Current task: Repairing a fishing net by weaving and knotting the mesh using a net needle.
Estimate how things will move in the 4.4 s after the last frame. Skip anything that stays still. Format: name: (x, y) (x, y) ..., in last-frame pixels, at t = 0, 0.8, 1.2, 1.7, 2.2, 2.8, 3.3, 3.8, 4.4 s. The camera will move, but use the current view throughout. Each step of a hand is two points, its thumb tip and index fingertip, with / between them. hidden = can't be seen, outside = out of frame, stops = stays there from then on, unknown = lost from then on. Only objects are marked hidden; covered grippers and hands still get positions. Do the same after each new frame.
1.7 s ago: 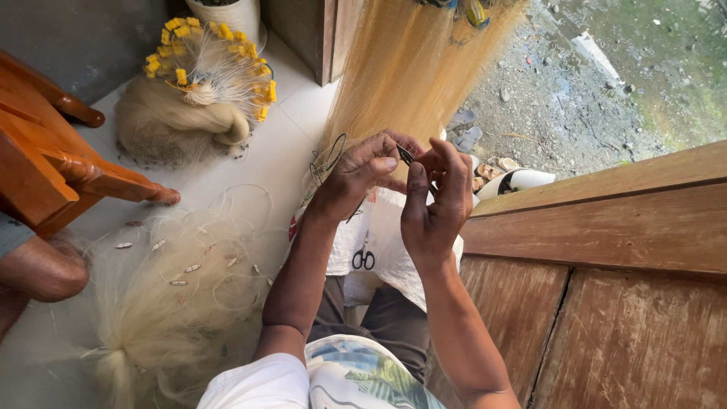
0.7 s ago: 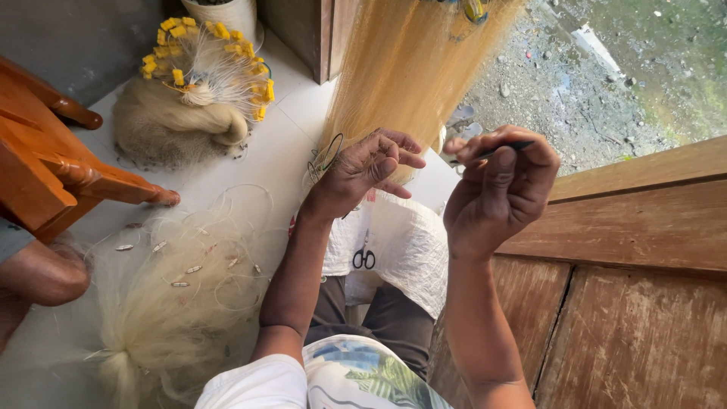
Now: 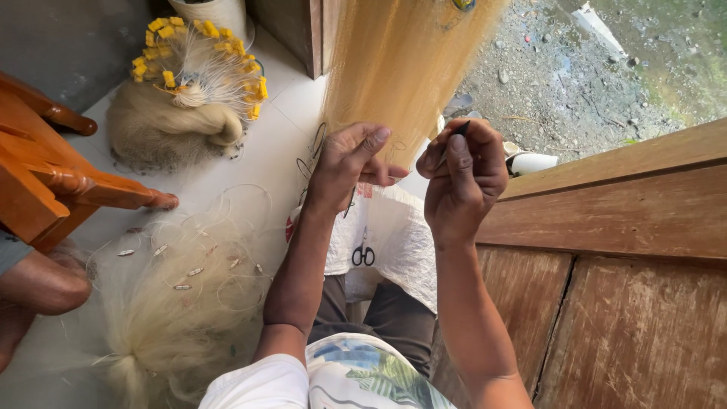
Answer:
dark net needle: (452, 141) (414, 163) (396, 167) (404, 177) (402, 153) (407, 183) (407, 174) (408, 184) (411, 191)
golden fishing net: (400, 70) (395, 72) (387, 75) (393, 83) (394, 82) (394, 89) (394, 90) (394, 95) (397, 98)
left hand: (383, 132)/(386, 137) (373, 157)/(373, 156) (359, 158)/(363, 161) (359, 163)/(362, 169) (360, 160)/(357, 166) (358, 163)/(357, 172) (361, 179)/(357, 175) (360, 183)/(357, 175) (361, 186)/(357, 178)
right hand: (460, 140)/(456, 129) (391, 149)/(393, 140) (381, 152)/(376, 151) (389, 166)/(385, 165) (385, 152)/(385, 142) (377, 164)/(381, 161) (389, 160)/(389, 146) (379, 172)/(389, 151) (380, 179)/(393, 155)

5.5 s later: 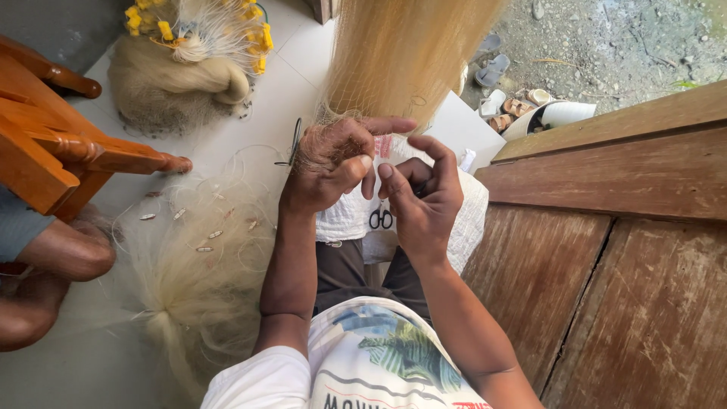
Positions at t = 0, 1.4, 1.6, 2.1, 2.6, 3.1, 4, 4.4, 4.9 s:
dark net needle: (418, 187) (418, 191) (425, 185) (426, 186) (423, 177) (414, 182) (397, 185) (396, 187) (394, 193)
golden fishing net: (402, 61) (445, 87) (452, 87) (452, 82) (440, 69) (435, 39) (416, 46) (420, 46) (411, 44)
left hand: (369, 153)/(368, 164) (385, 132)/(391, 126) (380, 129)/(379, 124) (365, 127)/(366, 122) (371, 110)/(391, 97) (375, 112)/(379, 109) (372, 124)/(366, 124) (378, 124)/(360, 125) (368, 133)/(334, 136)
right hand: (386, 167)/(411, 142) (389, 168)/(390, 165) (394, 163)/(395, 157) (396, 168)/(396, 163) (392, 162)/(392, 160) (382, 164)/(381, 162) (367, 168)/(366, 160) (363, 172)/(364, 167) (362, 179)/(362, 171)

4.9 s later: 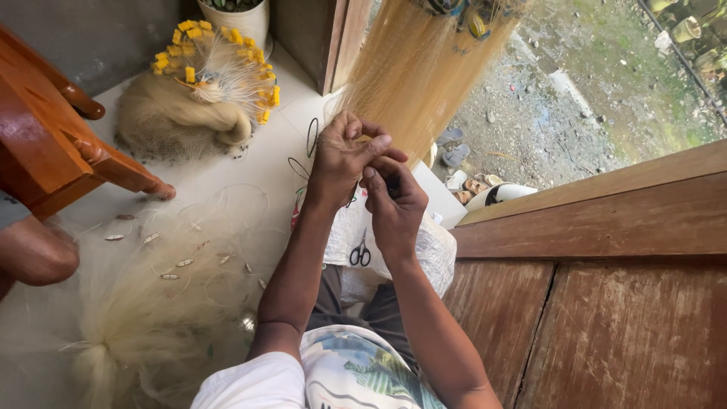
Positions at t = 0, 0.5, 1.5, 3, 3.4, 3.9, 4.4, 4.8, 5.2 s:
dark net needle: (392, 184) (468, 234) hidden (426, 129) (421, 139) (417, 155) (414, 168) (423, 168) (459, 222)
golden fishing net: (418, 77) (420, 80) (449, 114) (435, 84) (439, 80) (438, 90) (430, 91) (426, 90) (421, 90)
small black scissors: (360, 251) (360, 251) (375, 243) (362, 242) stops
left hand: (381, 133)/(354, 134) (368, 132)/(340, 150) (391, 136)/(362, 140) (398, 139)/(366, 134) (403, 143)/(375, 135) (398, 126)/(370, 134) (392, 129)/(362, 134) (393, 131)/(363, 135) (396, 133)/(367, 139)
right hand: (369, 171)/(369, 165) (461, 230)/(473, 209) (390, 255)/(381, 250) (432, 132)/(415, 132) (423, 139)/(409, 148) (364, 229)/(362, 240) (411, 172)/(412, 156) (419, 174)/(433, 149) (447, 206)/(449, 211)

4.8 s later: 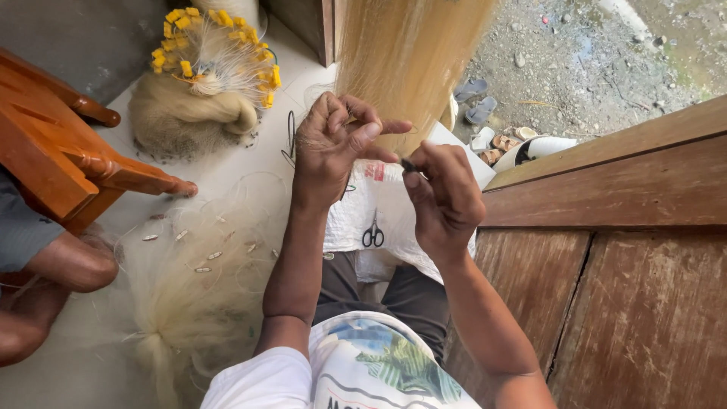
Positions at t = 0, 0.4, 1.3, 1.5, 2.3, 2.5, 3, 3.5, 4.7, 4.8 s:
dark net needle: (410, 167) (448, 241) (423, 216) (416, 219) (406, 221) (404, 227) (426, 262) (502, 211) (500, 216) (495, 225)
golden fishing net: (407, 66) (399, 68) (397, 71) (397, 71) (399, 67) (400, 70) stops
left hand: (373, 124)/(339, 133) (375, 126)/(344, 137) (378, 131)/(345, 138) (382, 133)/(349, 143) (392, 137)/(355, 138) (392, 140)/(356, 140) (387, 147)/(351, 145) (376, 149)/(338, 147) (365, 150)/(331, 139) (373, 150)/(337, 142)
right hand: (408, 173)/(420, 142) (432, 223)/(436, 228) (397, 208)/(393, 207) (389, 210)/(384, 212) (381, 201)/(372, 198) (381, 211)/(372, 208) (398, 244)/(392, 243) (481, 200)/(480, 197) (478, 211)/(478, 202) (469, 218)/(470, 207)

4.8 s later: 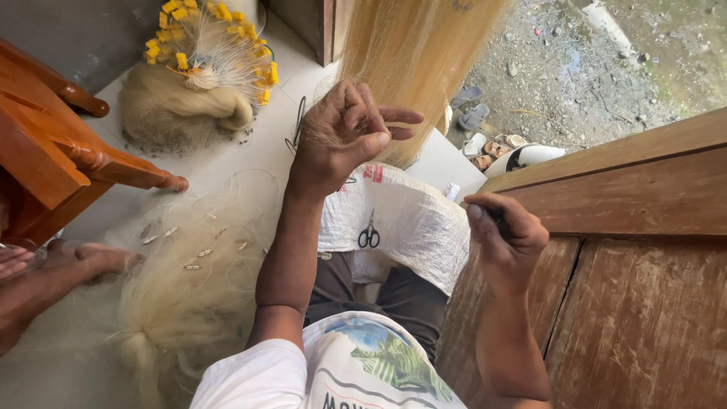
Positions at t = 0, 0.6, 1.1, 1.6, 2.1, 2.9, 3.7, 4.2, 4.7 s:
dark net needle: (498, 218) (482, 227) (454, 236) (468, 236) (451, 233) (432, 239) (432, 244) (426, 250) (430, 192)
left hand: (384, 140)/(349, 129) (390, 139)/(358, 123) (400, 144)/(371, 144) (393, 144)/(362, 140) (380, 129)/(355, 132) (401, 129)/(358, 115) (388, 125)/(364, 127) (397, 130)/(365, 124) (387, 120)/(364, 111)
right hand: (472, 212)/(473, 200) (460, 226)/(461, 213) (433, 233)/(430, 231) (453, 236)/(447, 232) (433, 234)/(429, 227) (417, 238)/(410, 235) (414, 242)/(408, 241) (406, 248)/(401, 249) (417, 191)/(410, 182)

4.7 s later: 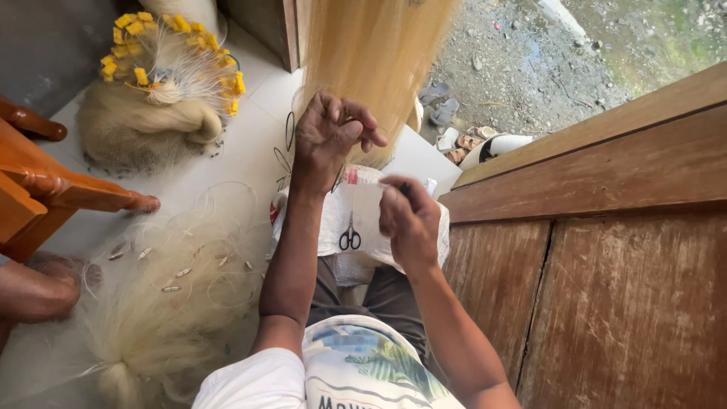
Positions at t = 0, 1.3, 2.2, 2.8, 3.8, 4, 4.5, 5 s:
dark net needle: (403, 191) (424, 132) (439, 172) (442, 146) (416, 140) (416, 142) (399, 139) (438, 140)
golden fishing net: (373, 66) (384, 49) (350, 187) (350, 187) (396, 40) (394, 34) (407, 34) (390, 49)
left hand: (355, 124)/(332, 118) (281, 242)/(282, 221) (237, 247)/(248, 248) (251, 239)/(249, 247) (383, 106)/(397, 104) (368, 106)/(365, 102) (365, 106)/(350, 106) (355, 106)/(337, 106)
right hand: (391, 190)/(383, 183) (404, 127)/(399, 126) (430, 163)/(421, 160) (431, 138)/(426, 138) (396, 130)/(394, 131) (398, 124)/(397, 124) (384, 122)/(383, 118) (415, 127)/(416, 126)

